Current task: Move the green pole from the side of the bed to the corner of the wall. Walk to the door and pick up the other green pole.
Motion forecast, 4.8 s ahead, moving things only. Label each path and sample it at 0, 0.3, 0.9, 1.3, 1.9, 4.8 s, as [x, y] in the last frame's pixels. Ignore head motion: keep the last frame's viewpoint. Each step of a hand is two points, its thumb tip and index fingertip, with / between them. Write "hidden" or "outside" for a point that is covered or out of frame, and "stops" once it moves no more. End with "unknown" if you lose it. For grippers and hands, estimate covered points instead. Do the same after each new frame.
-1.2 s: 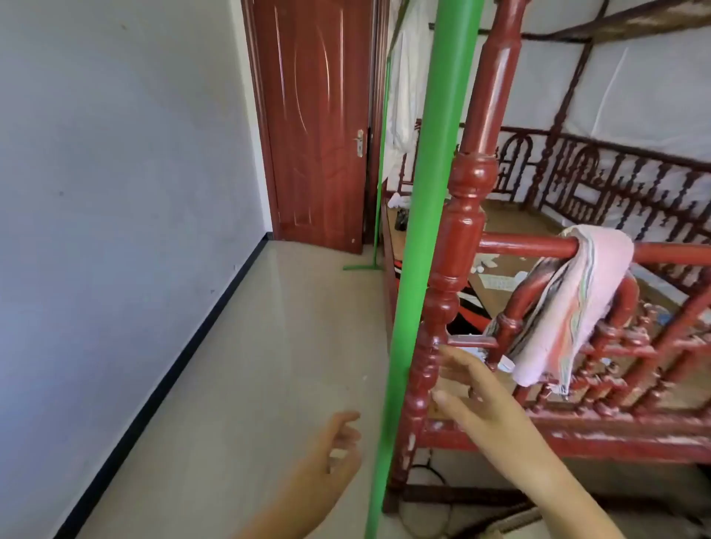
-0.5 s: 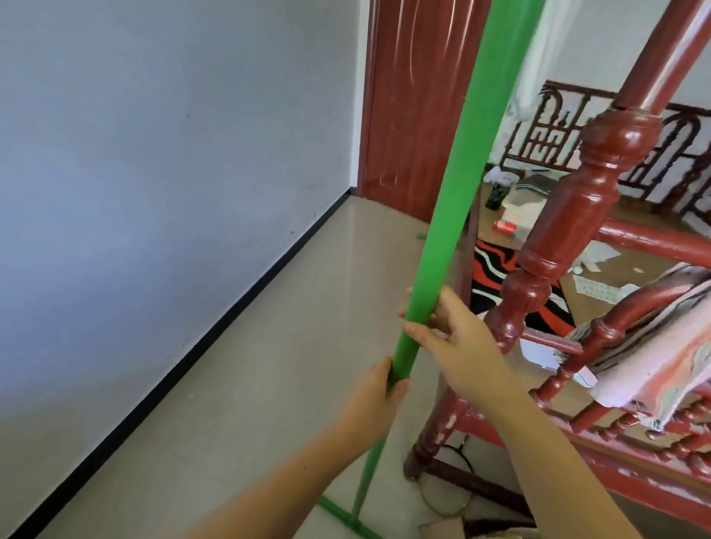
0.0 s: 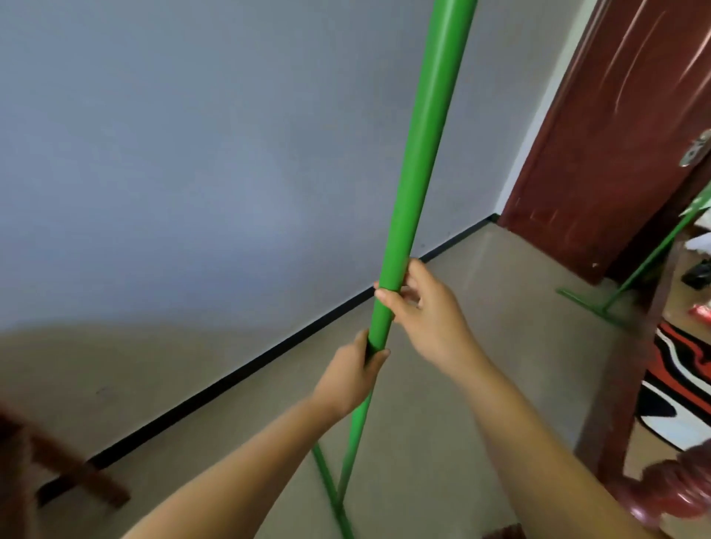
green pole with T-shaped base: [397, 258] [261, 206] [47, 182] outside [564, 87] [564, 87]
left hand: [387, 349]/[376, 352] [279, 295]/[272, 298] [111, 268]/[111, 275] [68, 275]/[66, 279] [77, 307]/[61, 283] [631, 179]/[636, 175]
right hand: [375, 291]/[383, 282] [250, 234]/[260, 227] [53, 211]/[60, 201] outside [189, 290]/[190, 264] [707, 206]/outside

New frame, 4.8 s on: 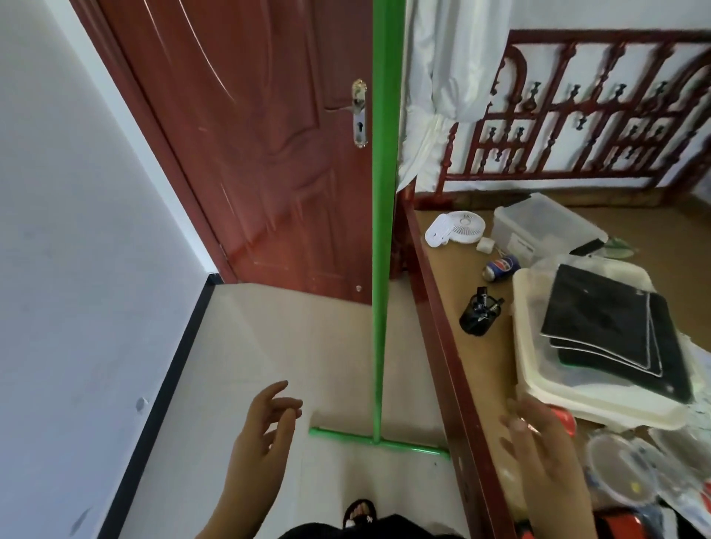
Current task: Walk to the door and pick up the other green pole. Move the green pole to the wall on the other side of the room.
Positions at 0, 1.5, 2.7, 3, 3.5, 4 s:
green pole with T-shaped base: [382, 211] [176, 196] outside outside outside outside
left hand: [289, 416]/[292, 387] [227, 269]/[225, 274] [52, 255]/[38, 266] [34, 259]/[21, 268] [21, 282]/outside outside
right hand: [502, 422]/[505, 394] [188, 228]/[179, 221] [2, 214]/outside outside outside outside

